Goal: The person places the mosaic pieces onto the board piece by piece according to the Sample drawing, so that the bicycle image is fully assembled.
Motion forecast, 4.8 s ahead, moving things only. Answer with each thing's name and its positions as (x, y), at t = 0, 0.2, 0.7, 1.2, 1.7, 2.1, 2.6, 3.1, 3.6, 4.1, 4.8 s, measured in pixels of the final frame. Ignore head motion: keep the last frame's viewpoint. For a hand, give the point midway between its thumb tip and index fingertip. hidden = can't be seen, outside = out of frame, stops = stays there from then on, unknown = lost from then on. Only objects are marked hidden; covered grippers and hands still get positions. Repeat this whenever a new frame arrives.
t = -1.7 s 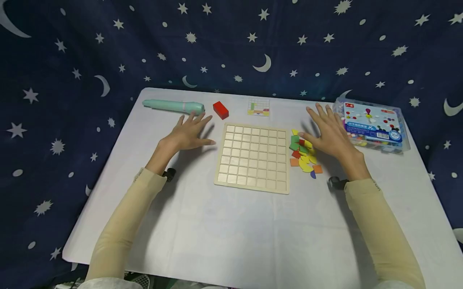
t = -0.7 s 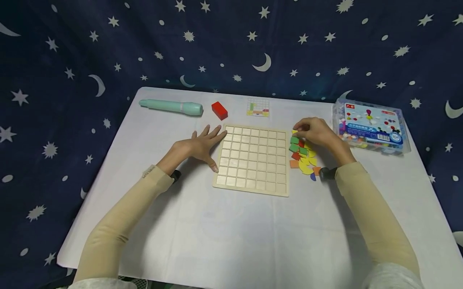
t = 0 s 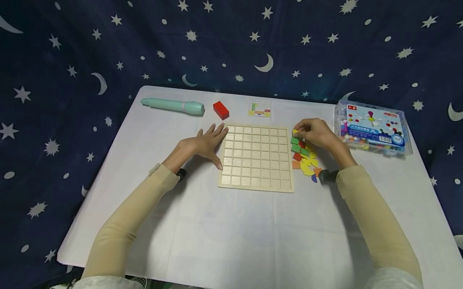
yellow mosaic piece: (295, 132) (294, 132) (280, 131) (262, 138) (252, 143) (247, 144) (248, 145) (248, 145) (249, 141) stops
right hand: (297, 133) (296, 133) (281, 131) (264, 136) (253, 141) (247, 144) (248, 144) (251, 143) (258, 141) (258, 137) (267, 135)

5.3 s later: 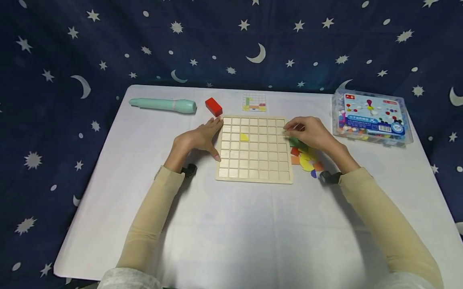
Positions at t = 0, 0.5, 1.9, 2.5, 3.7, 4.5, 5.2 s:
green square tile: (293, 143) (294, 141) (282, 139) (258, 137) (233, 136) stops
right hand: (288, 132) (295, 140) (284, 135) (262, 135) (236, 135) (239, 136) (262, 135)

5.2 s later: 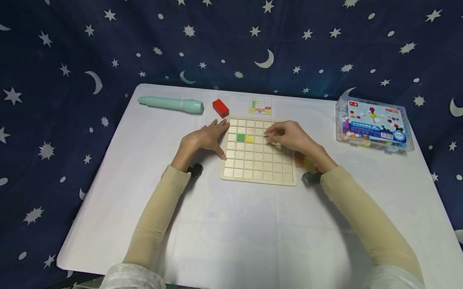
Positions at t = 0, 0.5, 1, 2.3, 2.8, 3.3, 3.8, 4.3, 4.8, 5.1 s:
green square tile: hidden hidden (297, 138) (293, 136) (278, 137) (261, 142) (246, 144) (240, 144) stops
right hand: (268, 137) (289, 138) (299, 138) (297, 130) (283, 134) (265, 140) (250, 142) (242, 145) stops

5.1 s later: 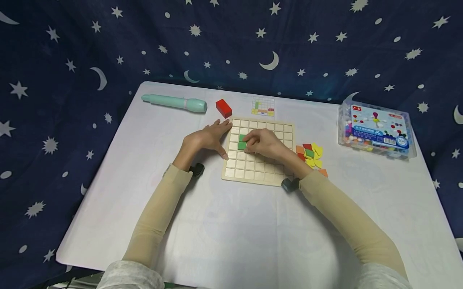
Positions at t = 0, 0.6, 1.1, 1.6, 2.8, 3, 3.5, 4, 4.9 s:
green square tile: (310, 153) (310, 153) hidden hidden (308, 155) (307, 155) (299, 150) (281, 149) (252, 152)
right hand: (245, 147) (260, 147) (284, 149) (305, 152) (308, 156) (308, 156) (302, 147) (283, 146) (258, 151)

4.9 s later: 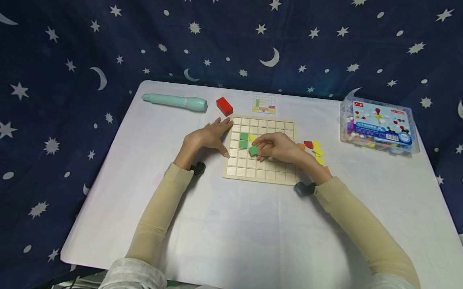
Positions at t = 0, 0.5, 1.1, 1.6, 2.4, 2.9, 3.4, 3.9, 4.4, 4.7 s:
green square tile: (253, 150) (244, 151) stops
right hand: (259, 149) (247, 151) (245, 153) (245, 154) (268, 152) (284, 153) (298, 152) (307, 153) (305, 156) (301, 154)

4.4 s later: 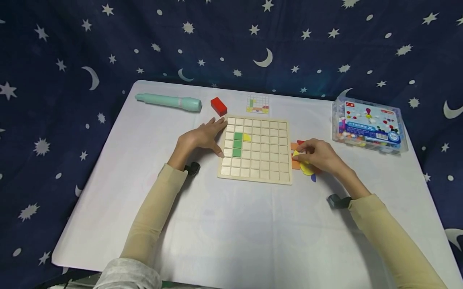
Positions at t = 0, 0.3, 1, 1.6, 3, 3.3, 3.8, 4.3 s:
yellow mosaic piece: (297, 154) (293, 153) (274, 145) (247, 151) (226, 162) stops
right hand: (299, 155) (294, 154) (273, 147) (248, 150) (228, 161) (227, 161) (227, 160) (238, 156)

